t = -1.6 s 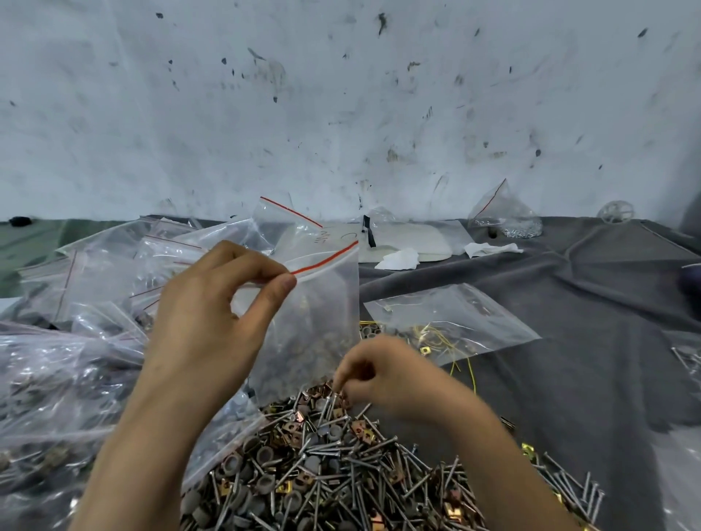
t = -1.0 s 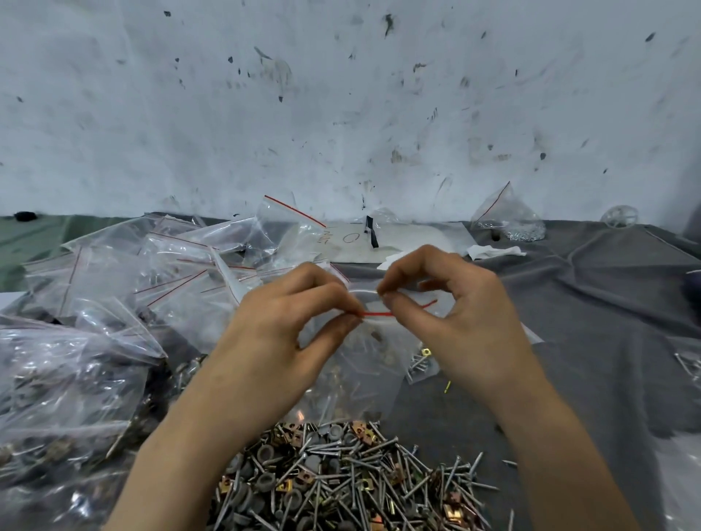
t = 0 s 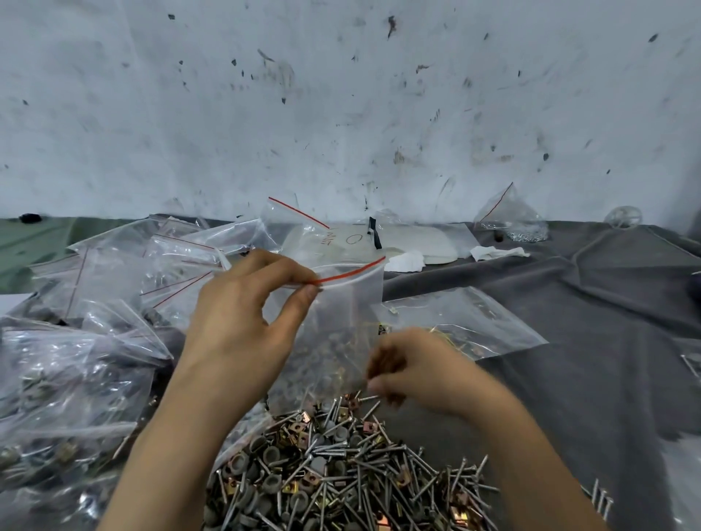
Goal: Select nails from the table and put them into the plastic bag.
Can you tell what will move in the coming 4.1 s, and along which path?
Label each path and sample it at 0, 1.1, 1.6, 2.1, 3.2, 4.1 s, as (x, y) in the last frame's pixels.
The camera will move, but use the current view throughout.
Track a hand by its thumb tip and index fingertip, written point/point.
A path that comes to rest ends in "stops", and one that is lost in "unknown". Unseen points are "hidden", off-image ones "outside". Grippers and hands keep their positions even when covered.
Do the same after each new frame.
clear zip bag filled with nails and hardware: (326, 342) (325, 346) (325, 349) (363, 367) (314, 341) (329, 345)
left hand: (314, 287)/(324, 288) (312, 291)/(325, 291) (309, 291)/(322, 292) (366, 311)/(371, 310) (298, 279)/(306, 280) (310, 286)/(323, 288)
right hand: (370, 388)/(369, 382) (368, 415)/(362, 406) (372, 356)/(368, 349) (392, 292)/(391, 285) (394, 363)/(377, 358) (401, 424)/(393, 413)

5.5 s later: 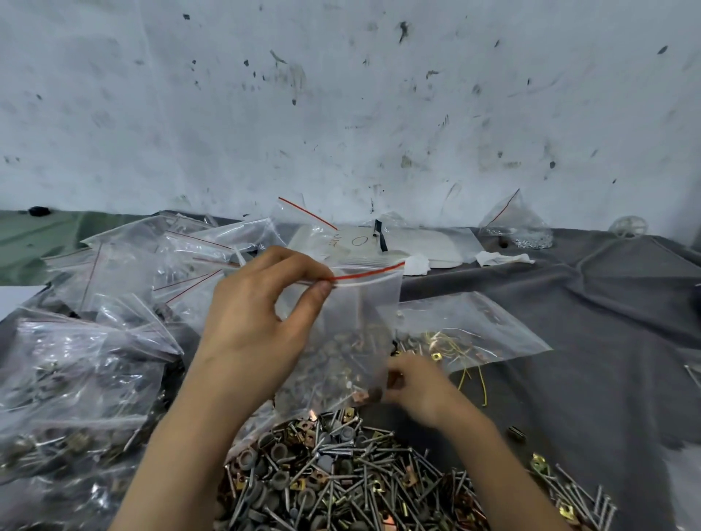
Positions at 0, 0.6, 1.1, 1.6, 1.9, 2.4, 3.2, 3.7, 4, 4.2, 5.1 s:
clear zip bag filled with nails and hardware: (342, 345) (354, 363) (342, 352) (335, 346) (335, 347) (372, 364) (363, 358) (370, 365) (370, 368) (364, 362) (319, 338)
steel nail: hidden hidden hidden hidden (391, 397) (406, 289) hidden hidden hidden hidden hidden
left hand: (328, 280)/(340, 283) (354, 307)/(360, 308) (332, 288)/(343, 293) (325, 285)/(337, 286) (325, 285)/(336, 288) (371, 310)/(375, 311) (358, 300)/(366, 300) (364, 306)/(372, 306) (372, 308)/(377, 309) (355, 301)/(363, 303) (302, 281)/(315, 279)
right hand: (379, 396)/(370, 385) (421, 276)/(411, 275) (406, 364)/(392, 364) (385, 431)/(373, 428) (396, 399)/(385, 397) (403, 280)/(404, 269) (391, 389)/(380, 384) (433, 273)/(434, 270) (399, 282)/(398, 272) (431, 265)/(426, 261) (379, 375)/(370, 372)

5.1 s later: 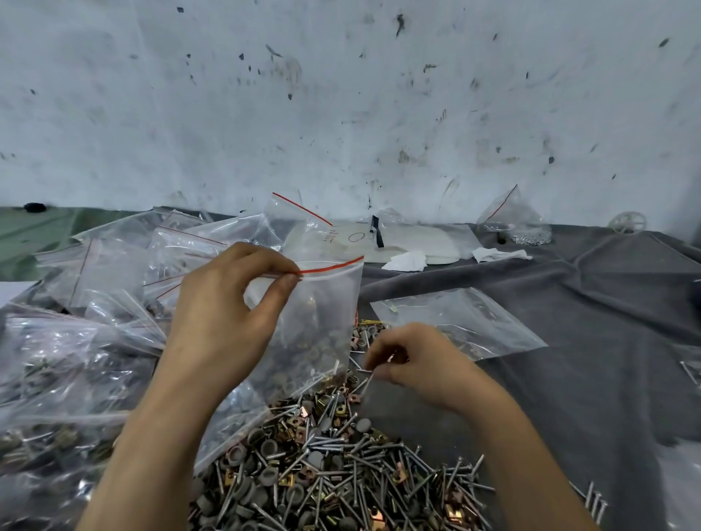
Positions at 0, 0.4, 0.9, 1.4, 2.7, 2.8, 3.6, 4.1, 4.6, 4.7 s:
clear zip bag filled with nails and hardware: (307, 334) (340, 355) (344, 355) (320, 345) (303, 347) (307, 351) (324, 356) (287, 323) stops
steel nail: (367, 383) (402, 288) hidden hidden hidden hidden hidden hidden hidden hidden
left hand: (289, 276)/(302, 274) (339, 297)/(344, 301) (334, 298)/(343, 300) (308, 289)/(320, 290) (300, 274)/(315, 270) (304, 276)/(318, 271) (334, 297)/(347, 299) (274, 264)/(286, 260) (269, 266)/(281, 265) (266, 268)/(281, 266)
right hand: (370, 371)/(361, 368) (401, 270)/(417, 264) (410, 287)/(415, 291) (391, 408)/(385, 406) (369, 417)/(362, 417) (367, 407)/(362, 413) (366, 267)/(360, 262) (327, 373)/(329, 365) (325, 368)/(322, 362) (326, 364)/(322, 362)

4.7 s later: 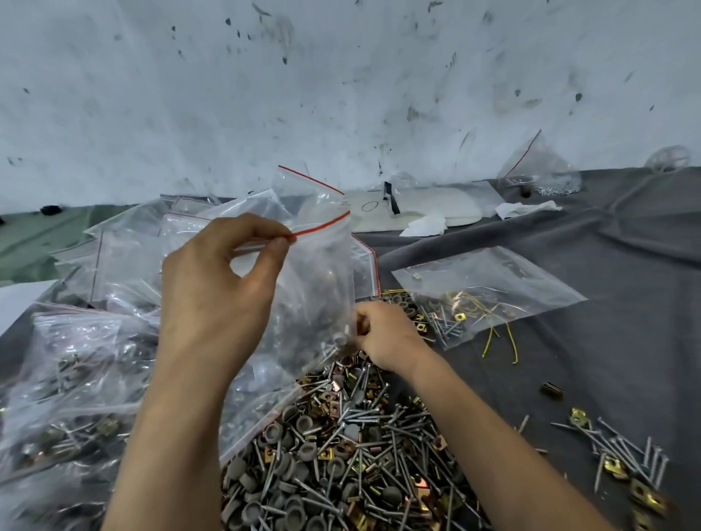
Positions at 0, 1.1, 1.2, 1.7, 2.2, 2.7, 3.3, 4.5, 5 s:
clear zip bag filled with nails and hardware: (305, 298) (323, 309) (321, 307) (317, 308) (326, 314) stops
left hand: (280, 240)/(295, 236) (304, 249)/(317, 241) (302, 248)/(316, 241) (298, 248)/(309, 243) (310, 253)/(324, 250) (302, 251)/(314, 250) (302, 250)/(316, 248) (312, 255)/(325, 251) (308, 254)/(322, 253)
right hand: (353, 338)/(348, 336) (374, 246)/(366, 258) (370, 304)/(373, 324) (365, 321)/(374, 337) (355, 230)/(332, 227) (359, 308)/(375, 338) (353, 312)/(376, 339) (383, 249)/(373, 277) (356, 314)/(388, 341)

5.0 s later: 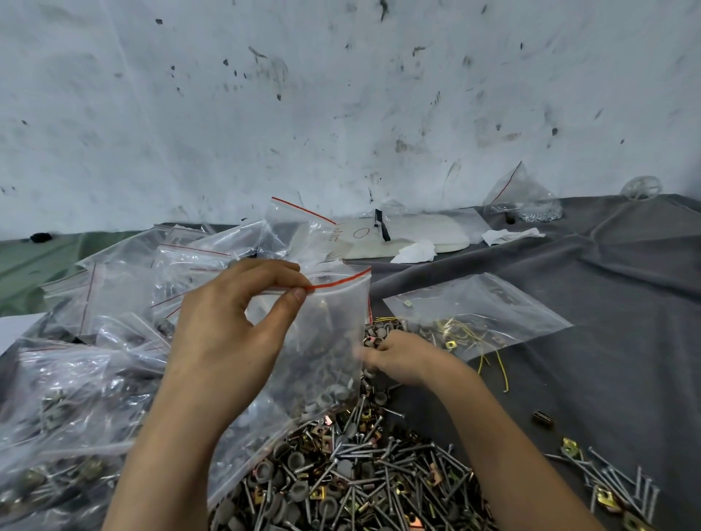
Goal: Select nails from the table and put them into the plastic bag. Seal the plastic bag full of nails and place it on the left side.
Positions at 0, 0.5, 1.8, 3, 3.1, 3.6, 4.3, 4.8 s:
clear zip bag filled with nails and hardware: (318, 346) (320, 348) (328, 352) (373, 366) (378, 368) (372, 372) (363, 385) (363, 380)
left hand: (300, 290)/(314, 290) (303, 291)/(316, 289) (312, 292)/(328, 286) (349, 315)/(363, 275) (355, 315)/(356, 323) (362, 315)/(349, 330) (345, 288)/(320, 324) (332, 284)/(311, 320)
right hand: (348, 344)/(380, 371) (358, 339)/(375, 359) (350, 297)/(350, 292) (363, 320)/(369, 323) (365, 317)/(369, 321) (349, 320)/(355, 324) (346, 305)/(413, 320) (372, 289)/(421, 309)

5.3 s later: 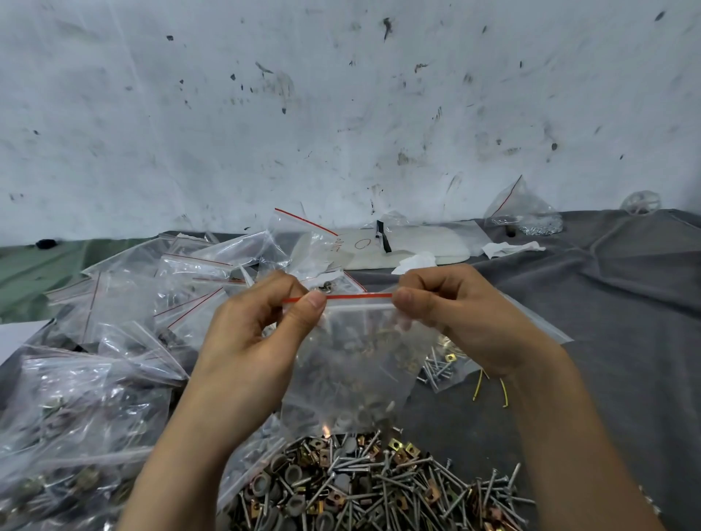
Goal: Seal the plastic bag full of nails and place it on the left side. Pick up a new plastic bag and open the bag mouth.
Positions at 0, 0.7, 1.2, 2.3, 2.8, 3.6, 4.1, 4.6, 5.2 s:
clear zip bag filled with nails and hardware: (353, 363) (375, 348) (394, 340) hidden hidden hidden (284, 332) stops
empty clear zip bag: hidden hidden hidden hidden hidden (670, 173) (454, 248) (451, 349) (436, 363)
left hand: (320, 298)/(307, 325) (333, 306)/(314, 334) (360, 323)/(353, 332) unknown
right hand: (390, 298)/(411, 325) (428, 273)/(432, 299) (422, 259)/(410, 278) unknown

